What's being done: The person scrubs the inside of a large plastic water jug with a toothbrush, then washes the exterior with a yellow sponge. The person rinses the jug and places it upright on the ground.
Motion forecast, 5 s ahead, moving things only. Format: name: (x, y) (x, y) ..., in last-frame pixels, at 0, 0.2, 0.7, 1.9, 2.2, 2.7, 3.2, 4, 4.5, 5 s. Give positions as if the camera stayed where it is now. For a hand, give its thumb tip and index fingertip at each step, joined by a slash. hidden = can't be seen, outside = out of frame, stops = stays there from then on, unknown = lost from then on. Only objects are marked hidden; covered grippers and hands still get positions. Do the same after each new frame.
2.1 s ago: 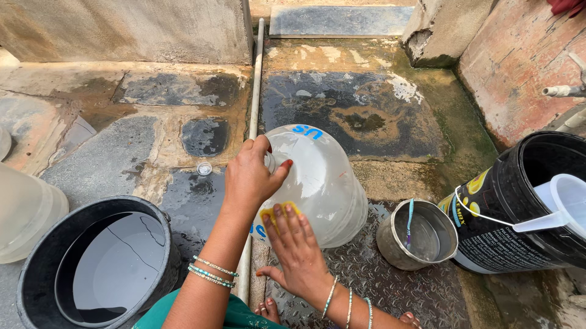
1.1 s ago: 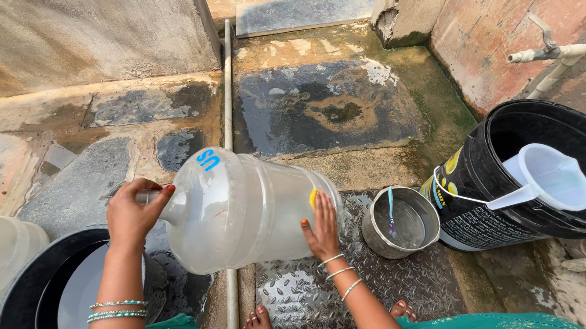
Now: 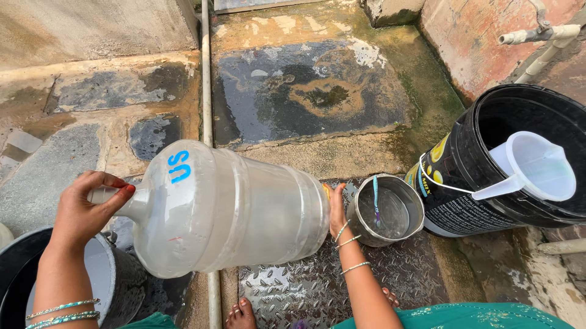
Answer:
large clear plastic water jug with blue lettering: (224, 210) (225, 209) (223, 205) (221, 197) (217, 206) (221, 206) (231, 203) (227, 200) (223, 202) (221, 214)
yellow sponge: (326, 191) (288, 183) (323, 186) (327, 197) (328, 199) (259, 190) (277, 176) (237, 223) (250, 194) (228, 146)
left hand: (132, 193)/(122, 187) (134, 188)/(123, 184) (130, 191)/(119, 187) (136, 175)/(124, 178) (137, 182)/(118, 180) (156, 165)/(129, 170) (177, 162)/(161, 156) (150, 169)/(138, 171) (177, 171)/(160, 167) (185, 173)/(169, 169)
right hand: (347, 187)/(324, 185) (288, 193)/(292, 172) (326, 195)/(326, 180) (347, 202)/(318, 207) (338, 195)/(327, 191) (261, 238)/(266, 188) (294, 215)/(287, 169) (218, 292)/(245, 219) (250, 239)/(258, 190) (211, 169)/(227, 140)

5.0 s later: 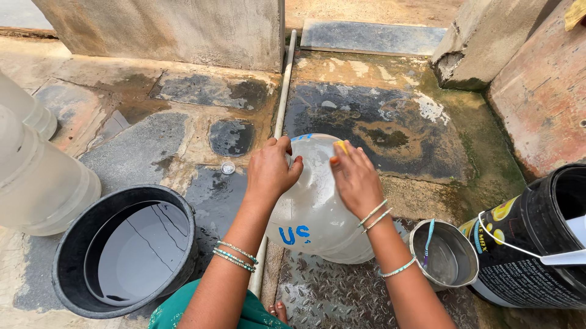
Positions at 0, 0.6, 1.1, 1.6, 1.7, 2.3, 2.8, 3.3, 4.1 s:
large clear plastic water jug with blue lettering: (319, 201) (316, 199) (315, 197) (315, 195) (314, 196) (306, 192) (303, 189) (305, 187) (308, 190)
yellow sponge: (341, 147) (366, 197) (378, 207) (358, 213) (385, 214) (382, 209) (380, 224) (373, 216) (369, 223)
left hand: (300, 160)/(288, 155) (279, 160)/(268, 155) (270, 164)/(261, 158) (260, 161)/(251, 156) (260, 162)/(251, 157) (251, 159)/(241, 157) (244, 153)/(235, 153) (246, 152)/(235, 153) (249, 154)/(239, 153)
right hand: (330, 161)/(334, 144) (354, 226)/(368, 191) (375, 221)/(383, 203) (345, 240)/(364, 211) (377, 226)/(389, 209) (374, 223)/(386, 204) (362, 240)/(383, 221) (358, 231)/(377, 213) (402, 228)/(371, 223)

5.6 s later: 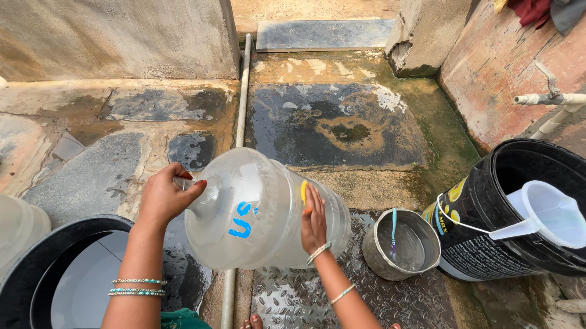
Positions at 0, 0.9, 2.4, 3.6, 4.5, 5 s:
yellow sponge: (304, 191) (260, 227) (286, 205) (336, 204) (349, 223) (289, 198)
left hand: (203, 186)/(186, 180) (214, 172)/(199, 170) (206, 174)/(196, 171) (197, 177)/(187, 174) (188, 177)/(180, 179) (181, 181)/(170, 187)
right hand: (305, 207)/(308, 182) (233, 274)/(253, 221) (277, 243)/(296, 201) (330, 213)/(338, 196) (372, 217)/(340, 220) (286, 231)/(295, 195)

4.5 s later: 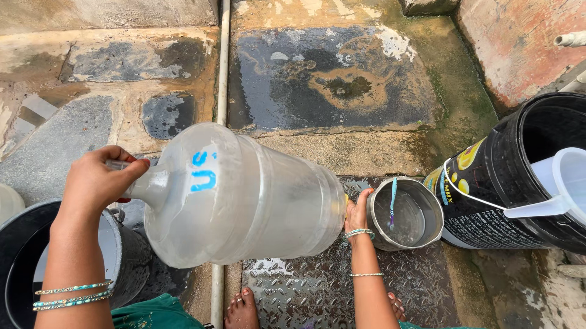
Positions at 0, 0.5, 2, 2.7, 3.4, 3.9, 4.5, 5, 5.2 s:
yellow sponge: (346, 199) (271, 185) (284, 195) (390, 200) (401, 201) (326, 200) (311, 183) (260, 209) (261, 179)
left hand: (145, 166)/(136, 167) (139, 169)/(128, 176) (149, 169)/(139, 170) (152, 168)/(139, 168) (157, 165)/(145, 164) (161, 165)/(154, 165) (161, 172)/(152, 173) (171, 171)/(150, 161) (176, 177)/(157, 167)
right hand: (372, 193)/(337, 195) (267, 228)/(280, 180) (270, 246)/(290, 197) (401, 191)/(403, 188) (401, 199)/(401, 196) (347, 189)/(333, 179) (317, 191)/(322, 179) (247, 250)/(265, 208) (249, 227)/(272, 171)

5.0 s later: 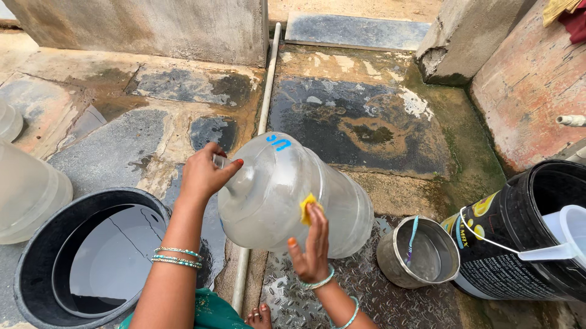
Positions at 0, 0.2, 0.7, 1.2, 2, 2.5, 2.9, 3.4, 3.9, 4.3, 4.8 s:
large clear plastic water jug with blue lettering: (293, 196) (293, 202) (296, 200) (309, 197) (321, 196) (326, 189) (328, 196) (315, 194) (309, 201) (300, 197) (291, 196)
yellow sponge: (309, 208) (319, 182) (283, 231) (283, 226) (318, 153) (323, 147) (333, 158) (302, 208) (320, 218) (367, 207) (364, 207)
left hand: (240, 167)/(222, 157) (246, 172)/(230, 162) (254, 165)/(237, 157) (275, 158)/(260, 153) outside outside (331, 174)/(318, 158) (288, 167)/(281, 156) (267, 168)/(255, 164) (248, 164)/(237, 160) (232, 166)/(224, 163)
right hand: (296, 240)/(312, 209) (308, 216)/(324, 178) (262, 275)/(280, 225) (267, 280)/(274, 220) (298, 201)/(318, 157) (302, 198)/(323, 152) (309, 200)/(340, 154) (282, 257)/(301, 207) (297, 272)/(325, 221) (346, 223)/(364, 201) (359, 220)/(367, 205)

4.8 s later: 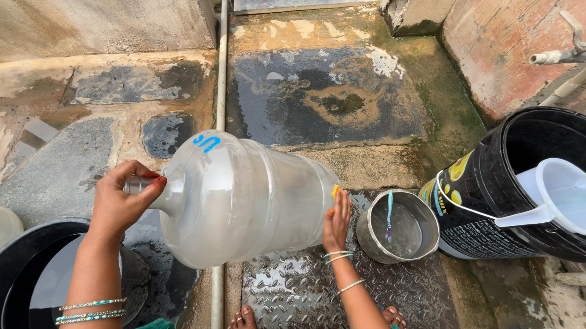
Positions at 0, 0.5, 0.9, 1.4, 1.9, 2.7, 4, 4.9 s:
large clear plastic water jug with blue lettering: (244, 201) (243, 206) (239, 207) (240, 203) (243, 204) (247, 206) (247, 193) (256, 203)
yellow sponge: (336, 192) (343, 195) (280, 202) (284, 211) (341, 206) (280, 189) (275, 231) (262, 135)
left hand: (162, 182)/(154, 180) (152, 177)/(143, 181) (145, 181)/(137, 187) (146, 177)/(138, 183) (156, 174)/(146, 178) (173, 175)/(160, 169) (169, 160)/(155, 162) (212, 154)/(203, 155)
right hand: (330, 209)/(340, 188) (369, 204)/(345, 192) (271, 249)/(286, 202) (262, 267)/(280, 218) (359, 210)/(347, 207) (274, 234)/(278, 185) (254, 272)/(273, 225) (284, 127)/(263, 126)

